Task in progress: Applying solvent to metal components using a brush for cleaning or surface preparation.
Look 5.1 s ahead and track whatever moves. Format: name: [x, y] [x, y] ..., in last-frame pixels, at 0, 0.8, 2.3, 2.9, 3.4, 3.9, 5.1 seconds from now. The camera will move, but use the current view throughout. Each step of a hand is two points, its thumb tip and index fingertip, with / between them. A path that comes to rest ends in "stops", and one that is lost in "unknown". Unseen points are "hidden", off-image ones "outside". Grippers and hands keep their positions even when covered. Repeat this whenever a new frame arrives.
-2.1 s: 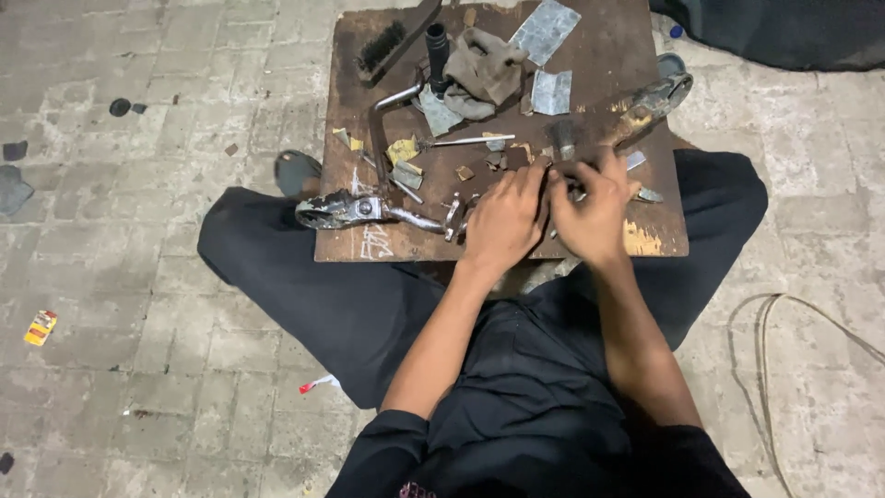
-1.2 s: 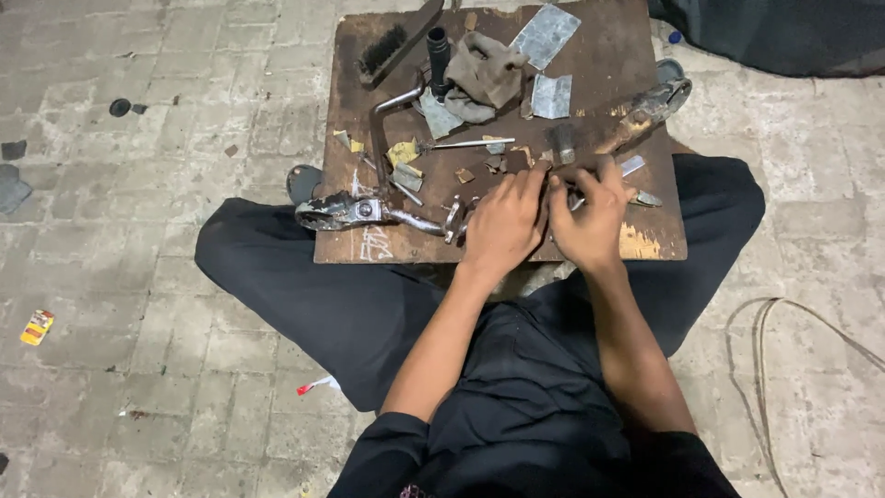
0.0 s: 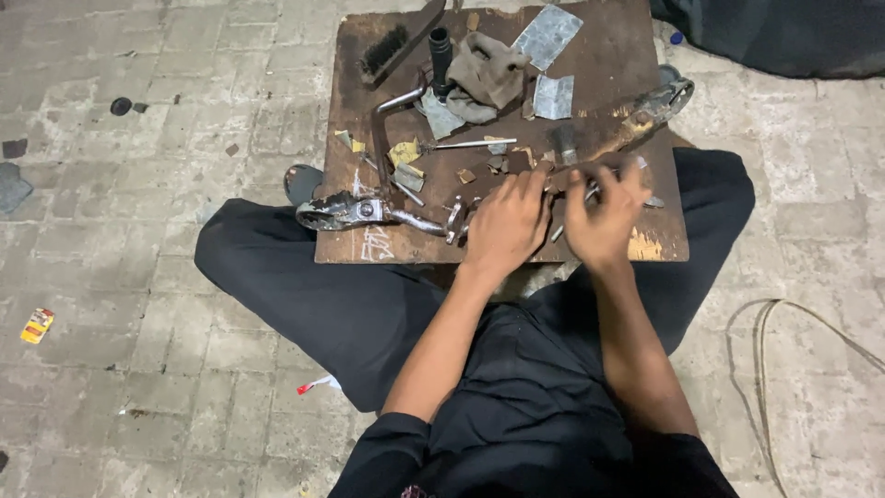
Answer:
right hand: [575, 177]/[571, 180] [565, 181]/[565, 185] [553, 180]/[554, 194] [559, 177]/[562, 190] [576, 166]/[579, 179] [550, 181]/[557, 184] [559, 179]/[564, 172]

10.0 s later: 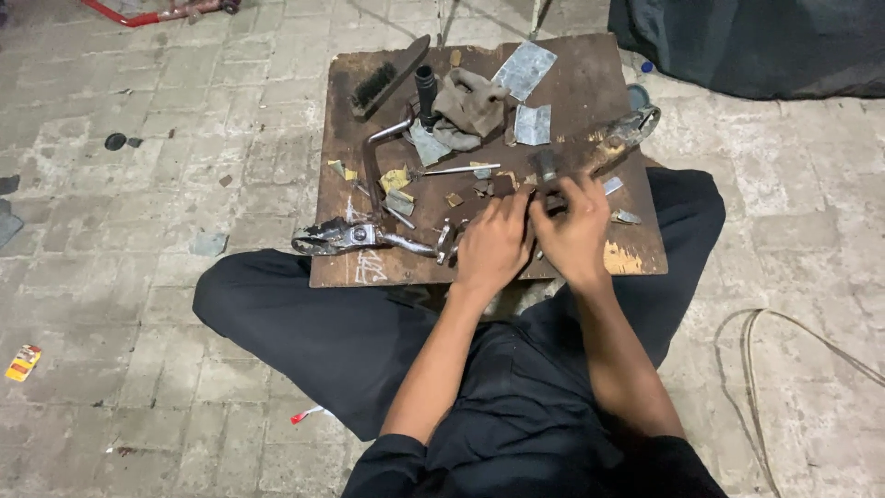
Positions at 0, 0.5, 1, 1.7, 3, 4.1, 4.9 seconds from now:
left hand: [523, 223]/[524, 194] [524, 224]/[525, 191] [525, 225]/[525, 192] [524, 228]/[525, 196] [521, 231]/[534, 211] [525, 222]/[529, 190] [520, 224]/[525, 188]
right hand: [539, 197]/[542, 191] [541, 203]/[549, 196] [537, 208]/[539, 201] [545, 200]/[552, 196] [544, 206]/[550, 200] [562, 193]/[563, 196] [555, 207]/[543, 201]

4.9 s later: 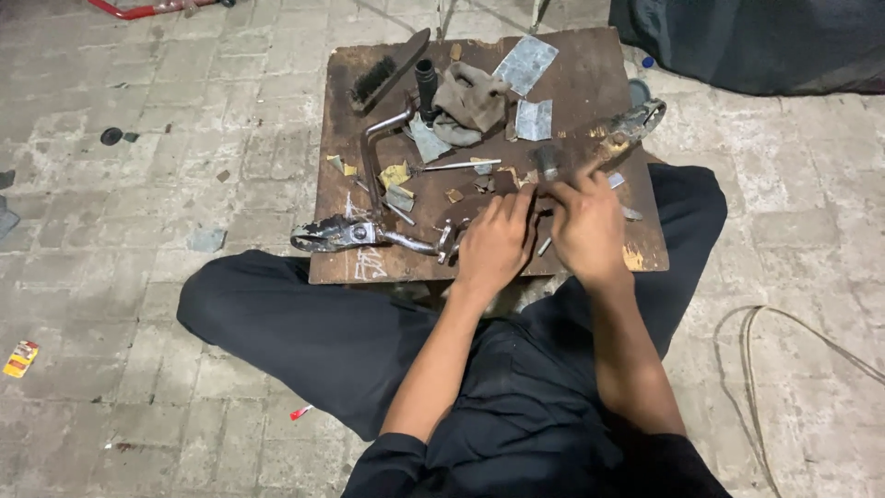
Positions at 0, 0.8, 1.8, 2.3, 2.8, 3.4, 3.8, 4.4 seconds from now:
right hand: [557, 204]/[545, 198] [558, 205]/[557, 202] [549, 201]/[551, 202] [564, 196]/[569, 199] [567, 193]/[575, 196] [562, 200]/[569, 208] [545, 202]/[547, 207] [564, 190]/[571, 197]

